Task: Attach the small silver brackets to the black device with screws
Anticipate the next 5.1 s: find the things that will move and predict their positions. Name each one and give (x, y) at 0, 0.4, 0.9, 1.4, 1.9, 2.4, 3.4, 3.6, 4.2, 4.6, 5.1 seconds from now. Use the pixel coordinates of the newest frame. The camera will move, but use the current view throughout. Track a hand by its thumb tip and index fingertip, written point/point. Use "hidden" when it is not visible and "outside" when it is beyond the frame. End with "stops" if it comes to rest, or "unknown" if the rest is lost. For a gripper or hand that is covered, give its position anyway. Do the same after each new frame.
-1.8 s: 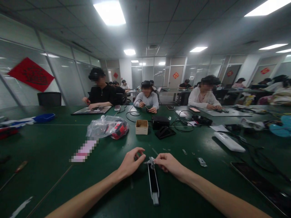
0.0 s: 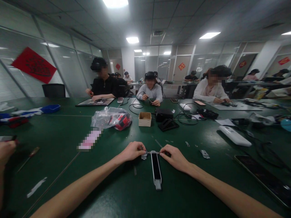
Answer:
small silver bracket: (205, 154) (205, 154) (205, 154) (205, 153) (179, 150) (162, 155) (163, 157) stops
right hand: (161, 154)/(160, 155) (161, 155)/(160, 155) (162, 155)/(161, 155) (202, 150)/(205, 149) (180, 152)/(182, 154) (161, 153)/(162, 155) (163, 156)/(162, 156) (162, 156)/(161, 156) (161, 155)/(160, 153) stops

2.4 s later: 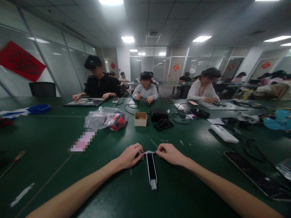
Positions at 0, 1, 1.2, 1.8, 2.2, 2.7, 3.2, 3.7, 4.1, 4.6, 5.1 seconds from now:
right hand: (156, 151)/(157, 154) (158, 155)/(157, 155) (157, 155)/(156, 155) (156, 153)/(155, 152) (156, 154)/(154, 154) (157, 154)/(153, 152) (157, 155)/(153, 153) (172, 136)/(171, 137) (186, 139)/(183, 140) (185, 140)/(183, 141) (193, 144)/(190, 144)

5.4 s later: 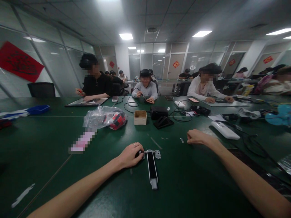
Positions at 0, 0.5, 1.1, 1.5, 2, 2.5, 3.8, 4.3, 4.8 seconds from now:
small silver screw: (187, 141) (158, 149) hidden hidden hidden hidden hidden hidden hidden
left hand: (142, 154)/(143, 153) (142, 153)/(143, 153) (142, 153)/(143, 153) (142, 153)/(143, 153) (143, 153)/(144, 153) (143, 153)/(144, 153) (142, 151)/(143, 152) (141, 152)/(142, 152) (140, 148)/(141, 148)
right hand: (190, 142)/(190, 142) (160, 151)/(158, 151) (158, 153)/(156, 152) (158, 152)/(156, 152) (157, 152)/(154, 151) (156, 153)/(154, 150) (186, 141)/(183, 137) (184, 141)/(184, 141) (186, 149)/(186, 148)

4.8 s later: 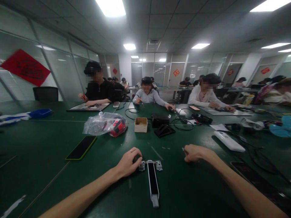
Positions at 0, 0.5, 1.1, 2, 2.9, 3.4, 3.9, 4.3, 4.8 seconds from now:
small silver screw: (183, 149) (158, 162) (153, 165) hidden hidden hidden hidden hidden hidden
left hand: (141, 158)/(142, 159) (151, 169)/(152, 167) (156, 170)/(154, 169) (143, 159)/(142, 159) (145, 163)/(143, 164) (145, 164)/(145, 163) (145, 164)/(145, 161) stops
right hand: (190, 161)/(190, 161) (165, 170)/(163, 170) (157, 169)/(154, 170) (160, 163)/(157, 161) (159, 164)/(157, 164) (159, 165)/(157, 164) (159, 165)/(157, 164) (159, 164)/(156, 163) (160, 162)/(157, 161)

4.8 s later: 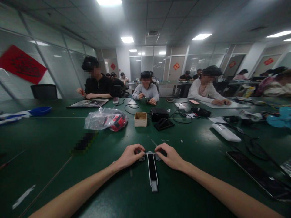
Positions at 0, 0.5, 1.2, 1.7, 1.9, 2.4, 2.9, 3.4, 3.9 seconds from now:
small silver screw: (181, 140) (181, 140) (182, 141) (174, 145) (171, 147) (161, 153) hidden hidden hidden
right hand: (158, 153)/(156, 152) (157, 152)/(156, 151) (183, 140)/(182, 139) (182, 140)/(181, 141) (178, 141)/(175, 142) (162, 154)/(161, 154) (159, 153)/(158, 153) stops

